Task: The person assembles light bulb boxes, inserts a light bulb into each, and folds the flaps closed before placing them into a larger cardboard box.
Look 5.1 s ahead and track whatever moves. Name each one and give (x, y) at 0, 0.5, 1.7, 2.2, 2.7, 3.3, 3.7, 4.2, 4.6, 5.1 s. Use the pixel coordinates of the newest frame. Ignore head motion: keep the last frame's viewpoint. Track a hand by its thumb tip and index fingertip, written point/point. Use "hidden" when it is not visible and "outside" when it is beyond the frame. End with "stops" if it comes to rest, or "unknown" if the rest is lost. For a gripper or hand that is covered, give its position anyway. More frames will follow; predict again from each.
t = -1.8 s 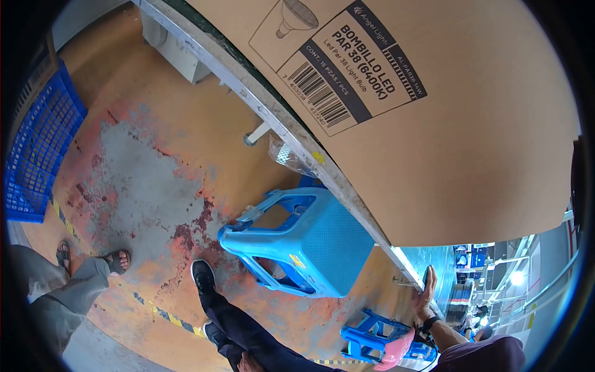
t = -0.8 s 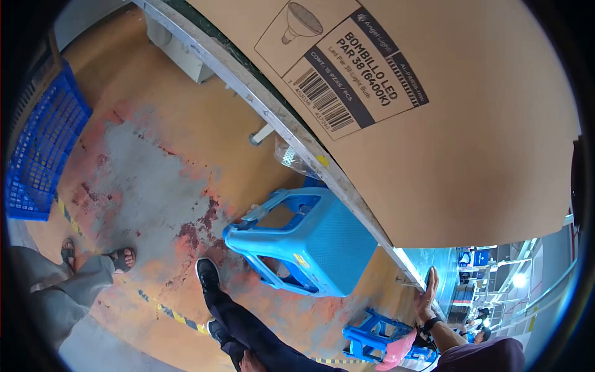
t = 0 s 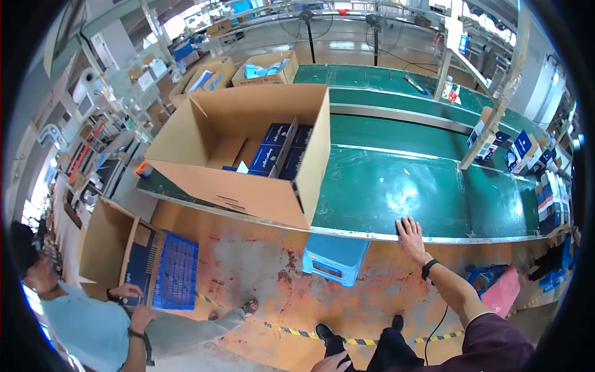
blue and white light bulb box: (487, 138) (487, 138) (481, 132) (514, 179) (522, 187) (510, 189) stops
left hand: (346, 357)/(345, 349) (405, 338)/(400, 332) (482, 305)/(474, 303) (516, 198)/(507, 186) (511, 187)/(506, 190) (509, 211)/(500, 203) (511, 208)/(503, 197) (508, 204)/(501, 202) (504, 202)/(501, 203) (511, 197)/(506, 198)
right hand: (400, 242)/(399, 223) (460, 335)/(461, 336) (492, 141)/(489, 138) (529, 192)/(527, 187) (534, 199)/(534, 185) (517, 192)/(512, 193) (518, 188)/(512, 190) (515, 202)/(510, 199) (515, 197)/(509, 195) (515, 192)/(509, 192)

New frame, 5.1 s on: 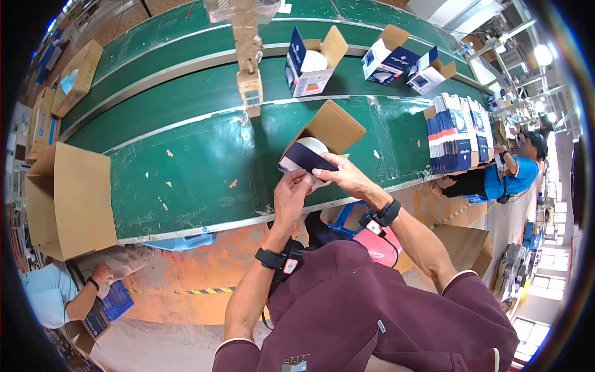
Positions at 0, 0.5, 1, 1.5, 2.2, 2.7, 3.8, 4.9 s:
blue and white light bulb box: (310, 155) (327, 146) (335, 146) (327, 160) (327, 157) (317, 162) (312, 171) (157, 181)
left hand: (308, 178)/(307, 174) (304, 175)/(306, 176) (255, 162)/(226, 150) (311, 190)/(311, 153) (309, 191)/(306, 185) (309, 206)/(320, 194) (291, 208)/(292, 187) (167, 214)/(157, 191)
right hand: (313, 173)/(310, 165) (312, 183)/(305, 173) (328, 168)/(329, 158) (321, 184)/(328, 151) (339, 177)/(343, 156) (311, 172)/(320, 147) (317, 191)/(305, 185) (306, 130)/(301, 121)

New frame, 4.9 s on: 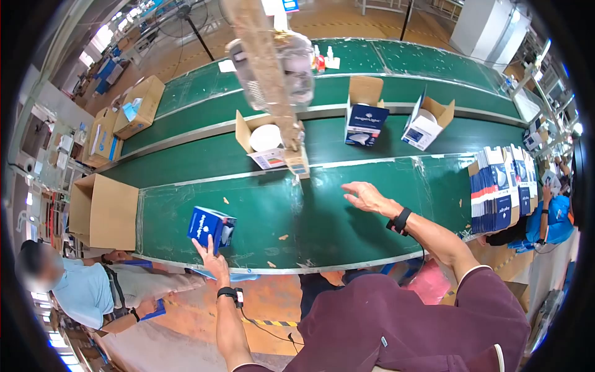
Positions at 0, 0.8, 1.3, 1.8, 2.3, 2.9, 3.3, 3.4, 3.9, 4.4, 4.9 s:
blue and white light bulb box: (211, 228) (191, 220) (191, 220) hidden hidden hidden hidden hidden hidden hidden hidden
blue and white light bulb box: (267, 143) (240, 161) (323, 241) (345, 233) (332, 254) (323, 249) (328, 239) (328, 238) (330, 240) (332, 241) (337, 245)
left hand: (216, 253)/(210, 234) (218, 164)/(227, 179) (313, 267)/(307, 261) (338, 263)/(329, 248) (311, 247)/(307, 244) (299, 250)/(311, 247) (329, 248)/(332, 254) (329, 252)/(332, 256) (336, 255)/(336, 258) (337, 255)/(337, 255) (341, 253)/(336, 254)
right hand: (345, 199)/(342, 188) (329, 245)/(329, 237) (314, 287)/(314, 254) (344, 255)/(341, 250) (362, 262)/(346, 245) (337, 271)/(328, 264) (341, 260)/(339, 253) (341, 261)/(340, 256) (341, 264)/(336, 257) (338, 261)/(338, 253) (343, 258)/(346, 240)

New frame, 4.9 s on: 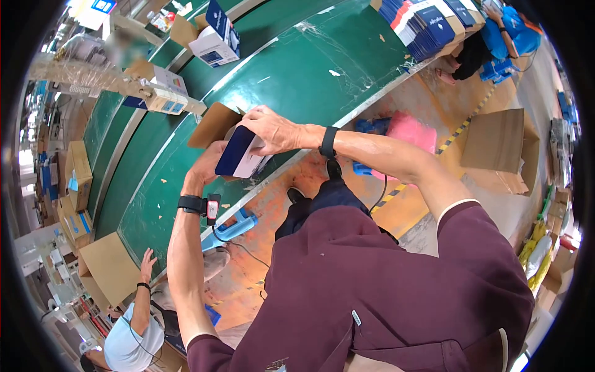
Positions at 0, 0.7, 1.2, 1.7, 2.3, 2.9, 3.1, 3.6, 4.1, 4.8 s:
blue and white light bulb box: (235, 144) (233, 147) (232, 147) (229, 147) (246, 144) (245, 152) (242, 155) (239, 153) (235, 163) (237, 169)
left hand: (245, 149)/(247, 155) (233, 150)/(241, 152) (190, 155)/(195, 152) (250, 177)/(212, 152) (256, 169)/(255, 168) (262, 179)/(253, 174) (248, 188)/(246, 182) (259, 188)/(251, 167) (255, 185)/(251, 163) (258, 190)/(243, 179)
right hand: (254, 154)/(238, 133) (248, 154)/(249, 137) (253, 155)/(245, 142) (253, 155)/(227, 127) (281, 159)/(271, 154) (261, 138)/(257, 116) (254, 151)/(252, 120) (245, 157)/(242, 125) (245, 170)/(231, 157) (256, 169)/(233, 166)

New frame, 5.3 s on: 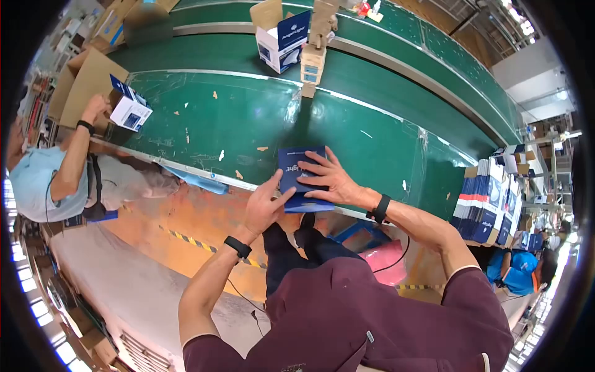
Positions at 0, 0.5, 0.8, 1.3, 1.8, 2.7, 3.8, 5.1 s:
blue and white light bulb box: (304, 177) (305, 174) (307, 172) (311, 177) (313, 171) (298, 166) (261, 140) (154, 111)
blue and white light bulb box: (281, 40) (281, 40) (281, 40) (281, 40) (281, 40) (281, 40) (281, 40) (163, 86)
left hand: (280, 203)/(293, 188) (281, 199)/(299, 187) (285, 197)/(296, 185) (285, 199)/(288, 175) (299, 195)/(281, 172) (327, 180)/(280, 174) (273, 159)/(223, 153) (184, 115)/(171, 106)
right hand: (309, 195)/(299, 181) (335, 203)/(321, 187) (330, 197)/(317, 182) (327, 192)/(311, 183) (333, 189)/(309, 181) (303, 178)/(287, 177) (273, 148)/(282, 110) (215, 91)/(207, 89)

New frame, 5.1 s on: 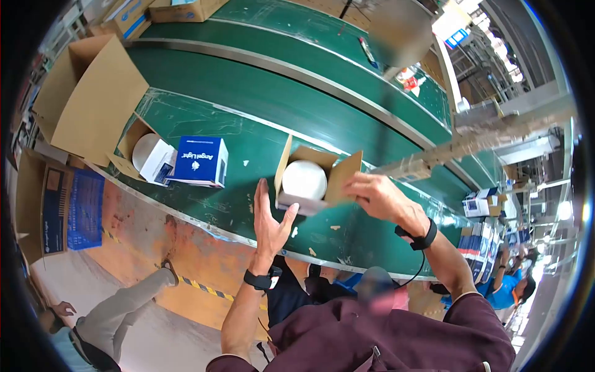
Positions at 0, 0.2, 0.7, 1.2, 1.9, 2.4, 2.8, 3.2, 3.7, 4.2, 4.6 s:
blue and white light bulb box: (306, 181) (338, 223) (371, 238) (359, 231) (363, 235) (365, 233) (372, 234) (384, 243) (378, 233) (381, 229) (377, 231)
left hand: (297, 207)/(264, 182) (324, 238)/(301, 211) (356, 270)/(344, 255) (369, 267)/(359, 254) (349, 259)/(348, 256) (363, 256)/(357, 252) (336, 260)/(335, 247) (370, 268)/(375, 234) (357, 256)/(361, 243) (366, 254)/(367, 247) (365, 261)/(361, 254)
right hand: (358, 198)/(348, 193) (389, 224)/(381, 220) (379, 256)/(371, 248) (380, 252)/(371, 235) (376, 255)/(369, 245) (370, 260)/(369, 247) (377, 250)/(375, 240) (380, 252)/(382, 235) (365, 262)/(372, 250) (376, 260)/(379, 253) (372, 259)/(372, 259)

